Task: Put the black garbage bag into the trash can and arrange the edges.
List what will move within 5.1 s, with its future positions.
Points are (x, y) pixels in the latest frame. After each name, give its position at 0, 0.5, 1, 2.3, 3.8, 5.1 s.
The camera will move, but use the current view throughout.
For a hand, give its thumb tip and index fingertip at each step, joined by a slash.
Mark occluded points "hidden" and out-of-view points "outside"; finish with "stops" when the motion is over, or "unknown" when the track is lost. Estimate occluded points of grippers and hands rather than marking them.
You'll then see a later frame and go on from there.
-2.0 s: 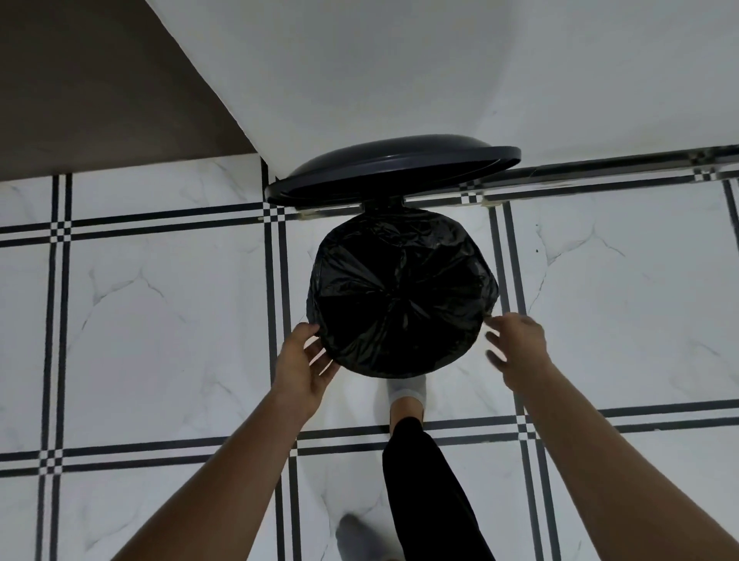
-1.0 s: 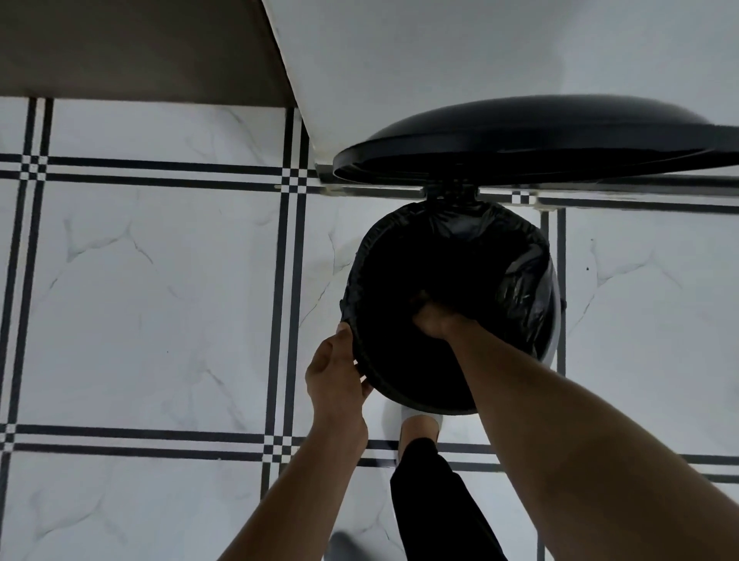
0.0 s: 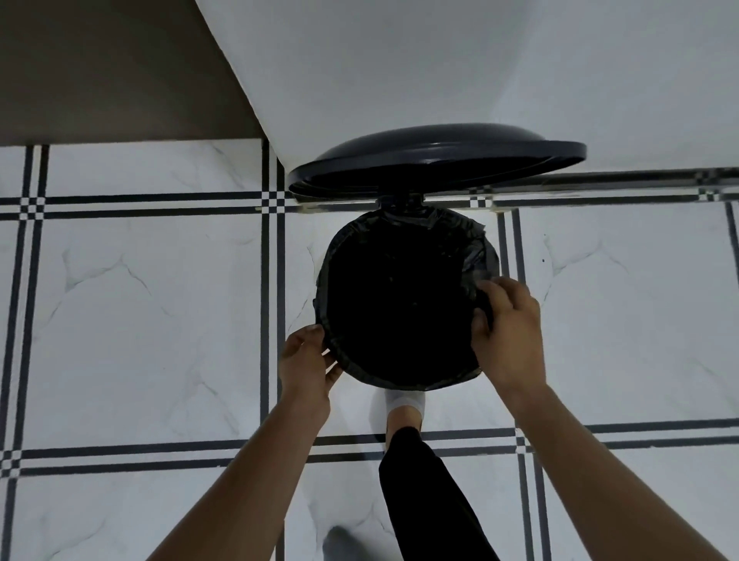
left hand: (321, 332)/(325, 326) (329, 337)/(331, 322) (331, 348)/(334, 322) (356, 372)/(347, 349) (317, 304)/(309, 303) (356, 228)/(355, 221)
right hand: (485, 314)/(481, 285) (503, 313)/(493, 314) (503, 328)/(494, 318) (500, 345)/(486, 333) (522, 283)/(512, 285) (450, 215)/(449, 214)

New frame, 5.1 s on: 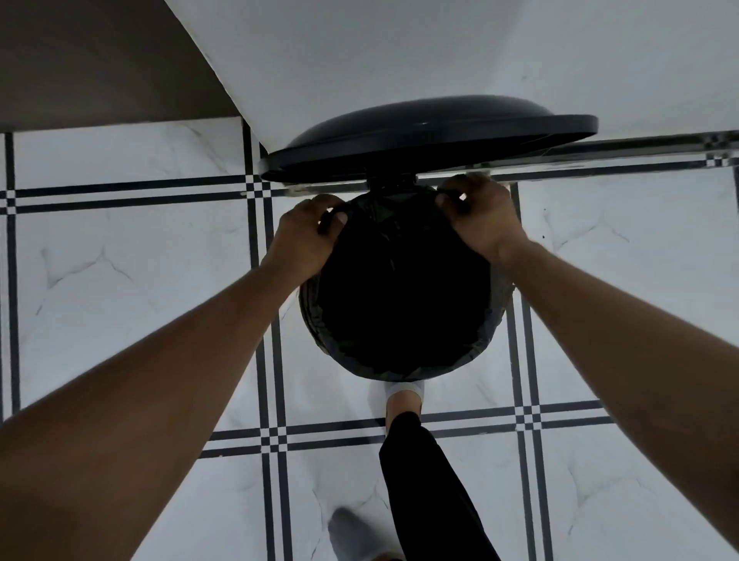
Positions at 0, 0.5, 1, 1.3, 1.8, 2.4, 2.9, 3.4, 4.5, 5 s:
left hand: (342, 214)/(341, 207) (348, 207)/(344, 231) (311, 225)/(319, 240) (308, 263)/(315, 249) (307, 314)/(301, 300) (333, 356)/(328, 322) (364, 391)/(331, 331) (333, 354)/(333, 334) (313, 311)/(311, 308) (314, 311)/(307, 307)
right hand: (442, 196)/(441, 195) (428, 189)/(440, 208) (461, 195)/(449, 224) (489, 235)/(479, 225) (506, 262)/(489, 261) (498, 305)/(485, 297) (482, 363)/(482, 308) (492, 325)/(483, 311) (505, 292)/(498, 296) (501, 297)/(500, 287)

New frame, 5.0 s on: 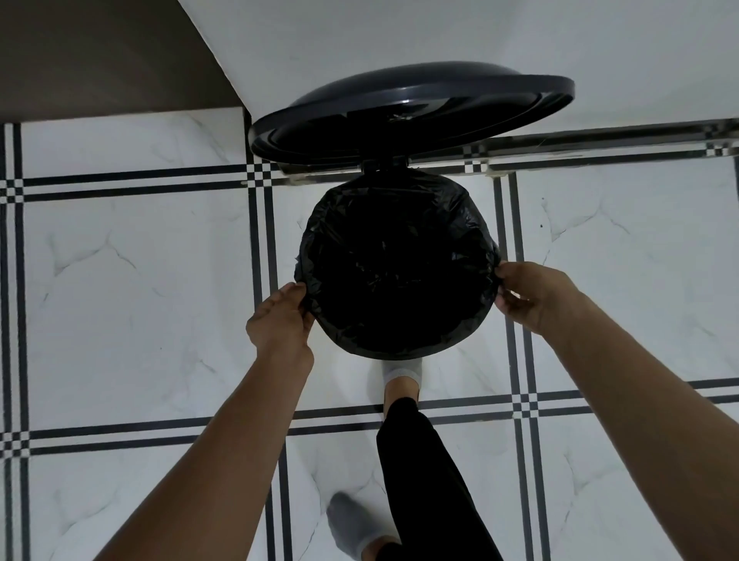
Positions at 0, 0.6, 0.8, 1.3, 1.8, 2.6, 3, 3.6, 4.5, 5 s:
left hand: (310, 291)/(304, 287) (310, 297)/(313, 284) (315, 292)/(315, 285) (297, 268)/(285, 257) (341, 197)/(338, 192) (305, 218)/(326, 236) (309, 220)/(327, 235) (309, 224)/(315, 250) (322, 298)/(321, 295) (311, 301)/(325, 300)
right hand: (494, 279)/(494, 269) (502, 262)/(495, 257) (497, 264)/(492, 259) (502, 238)/(503, 221) (433, 180)/(432, 181) (374, 282)/(372, 279) (387, 279)/(391, 275) (386, 274)/(391, 277) (493, 277)/(484, 273) (497, 271)/(482, 275)

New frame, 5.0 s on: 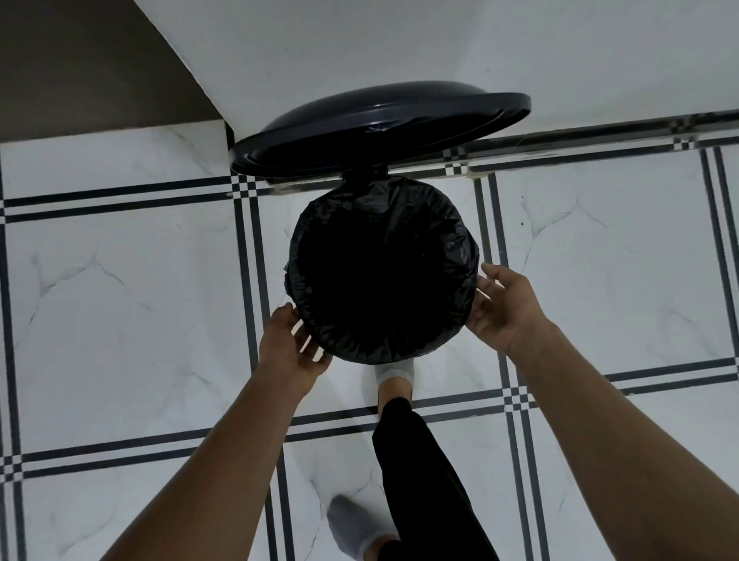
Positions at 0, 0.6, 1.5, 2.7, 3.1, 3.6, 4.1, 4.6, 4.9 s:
left hand: (300, 309)/(314, 307) (344, 360)/(326, 316) (351, 356)/(334, 343) (298, 320)/(305, 305) (299, 304)/(301, 300) (306, 307)/(302, 303) (292, 307)/(303, 296) (288, 288)/(293, 286) (289, 288)/(304, 279)
right hand: (478, 270)/(464, 275) (466, 335)/(458, 276) (464, 327)/(461, 309) (479, 269)/(474, 266) (470, 266)/(472, 265) (476, 269)/(474, 265) (488, 265)/(479, 260) (485, 273)/(476, 271) (472, 258)/(470, 250)

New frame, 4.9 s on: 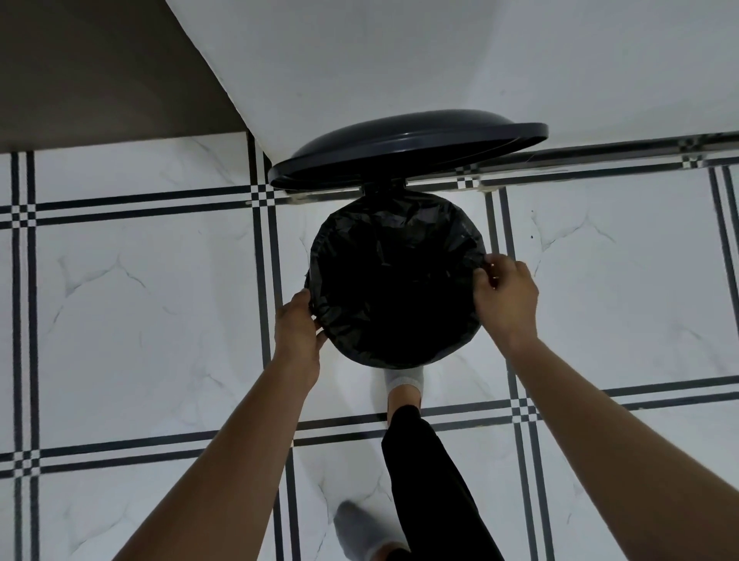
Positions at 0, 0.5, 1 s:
left hand: (310, 295)/(325, 287) (313, 300)/(330, 291) (300, 276)/(280, 284)
right hand: (486, 271)/(484, 262) (441, 243)/(461, 206) (492, 196)/(495, 178)

